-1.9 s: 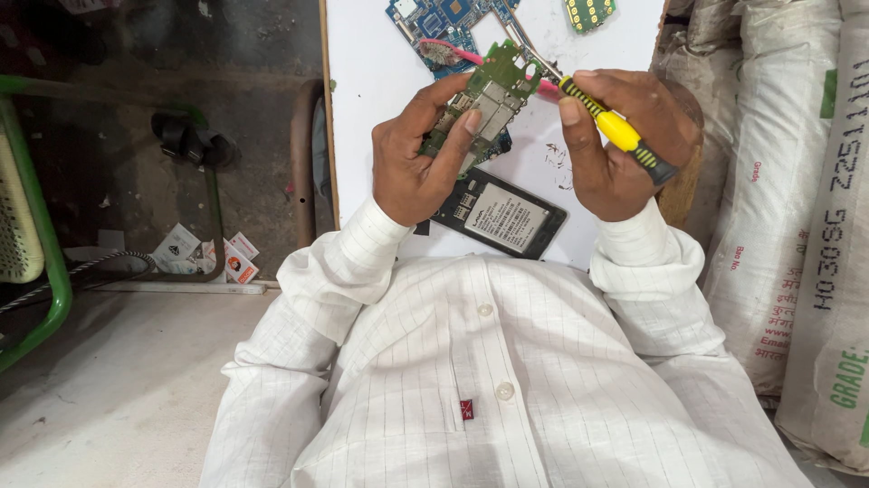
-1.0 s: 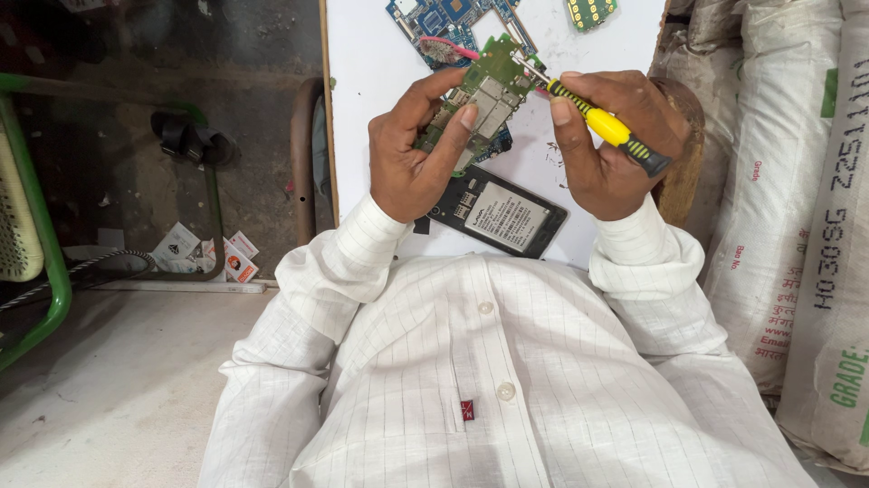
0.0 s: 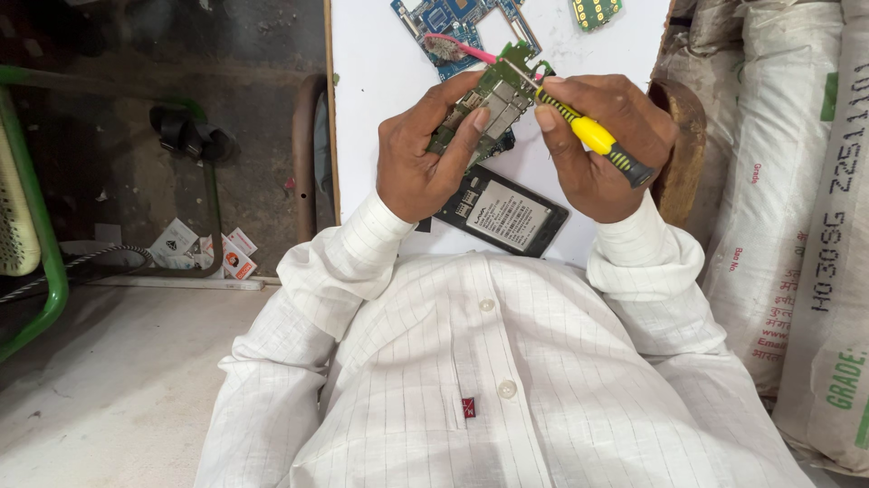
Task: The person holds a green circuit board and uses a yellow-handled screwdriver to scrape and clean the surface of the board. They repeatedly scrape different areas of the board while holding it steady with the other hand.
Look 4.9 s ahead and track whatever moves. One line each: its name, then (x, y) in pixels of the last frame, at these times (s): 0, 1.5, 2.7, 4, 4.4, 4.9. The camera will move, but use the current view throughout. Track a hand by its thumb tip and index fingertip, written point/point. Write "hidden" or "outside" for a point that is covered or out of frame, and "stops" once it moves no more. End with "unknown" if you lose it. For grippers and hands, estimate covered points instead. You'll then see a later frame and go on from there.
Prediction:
green circuit board: (492, 104) (443, 53) (444, 29) (471, 49) (486, 65) (495, 68)
yellow-handled screwdriver: (580, 125) (597, 124) (585, 133) (596, 109) (582, 101) (562, 100)
left hand: (482, 114)/(478, 75) (429, 81)/(409, 36) (439, 93)/(394, 9) (447, 100)/(432, 30) (459, 109)/(451, 39) (471, 116)/(461, 50)
right hand: (540, 109)/(556, 86) (566, 105)/(568, 91) (560, 115)/(567, 97) (580, 112)/(598, 90) (561, 99)/(577, 80) (537, 93)/(552, 73)

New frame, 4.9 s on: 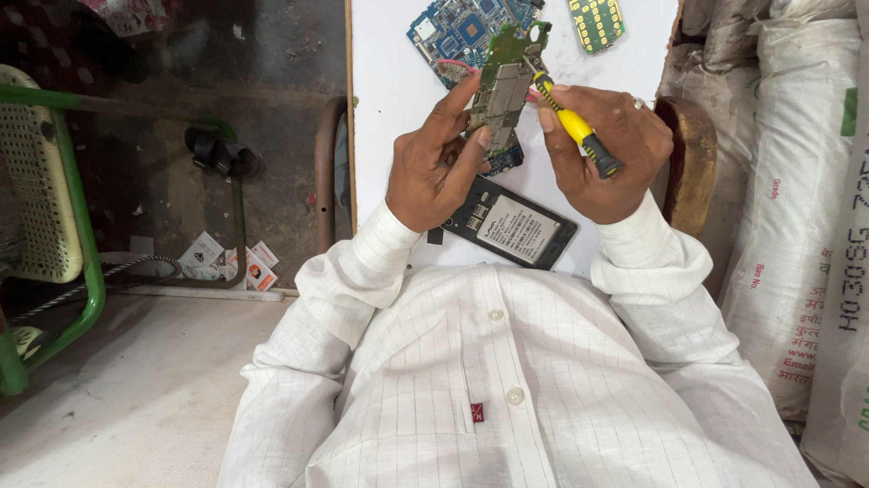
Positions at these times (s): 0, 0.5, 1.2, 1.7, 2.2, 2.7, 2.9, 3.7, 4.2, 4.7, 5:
green circuit board: (505, 88) (486, 70) (464, 53) (459, 53) (449, 52) (457, 56) (457, 57) (438, 62) (461, 70) (454, 61) (448, 62)
yellow-handled screwdriver: (569, 118) (578, 162) (608, 122) (578, 139) (571, 155) (554, 156) (545, 161) (526, 168) (546, 161) (548, 172) (548, 163)
left hand: (482, 134)/(472, 72) (472, 115)/(457, 60) (452, 104)/(430, 41) (445, 102)/(429, 40) (442, 100)/(419, 41) (452, 108)/(428, 45) (454, 110)/(443, 62) (445, 108)/(441, 91) (458, 117)/(454, 96) (446, 96)/(436, 57) (449, 92)/(438, 61)
right hand: (545, 111)/(559, 92) (557, 161)/(577, 142) (591, 126)/(605, 104) (565, 148)/(572, 120) (557, 153)/(560, 137) (538, 150)/(545, 138) (527, 154)/(531, 142) (511, 160)/(500, 148) (515, 151)/(526, 135) (522, 162)/(529, 146) (526, 154)/(530, 138)

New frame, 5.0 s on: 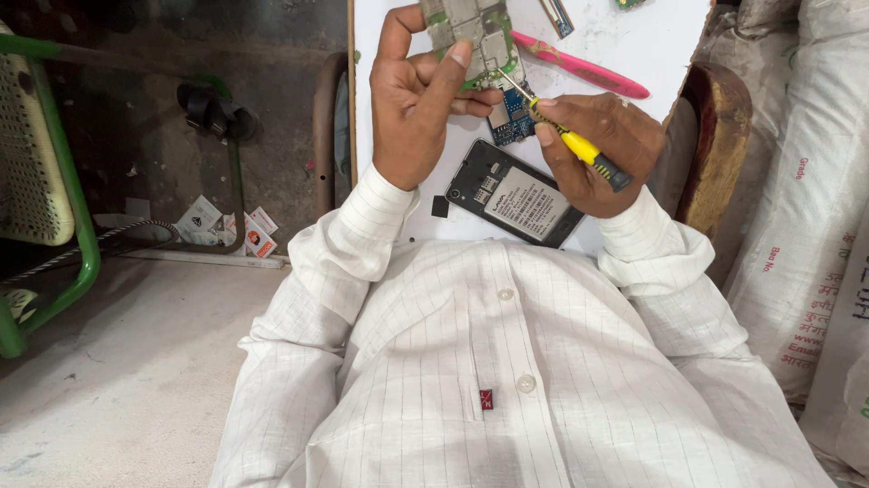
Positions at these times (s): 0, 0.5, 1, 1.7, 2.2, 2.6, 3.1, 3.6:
green circuit board: (462, 16) (451, 54) (456, 73) (467, 91) (460, 83) (453, 82) (454, 83) (458, 89)
yellow-handled screwdriver: (566, 134) (583, 120) (592, 128) (560, 151) (558, 155) (567, 143) (578, 145) (570, 140)
left hand: (462, 51)/(450, 15) (489, 103)/(468, 27) (505, 123)/(465, 36) (511, 132)/(475, 52) (504, 126)/(463, 47) (500, 126)/(454, 48) (498, 126)/(456, 48) (501, 133)/(463, 58)
right hand: (543, 124)/(549, 106) (558, 111)/(567, 87) (565, 120)/(574, 97) (535, 142)/(542, 123) (532, 146)/(536, 136) (541, 131)/(548, 114) (551, 134)/(556, 117) (542, 129)/(548, 112)

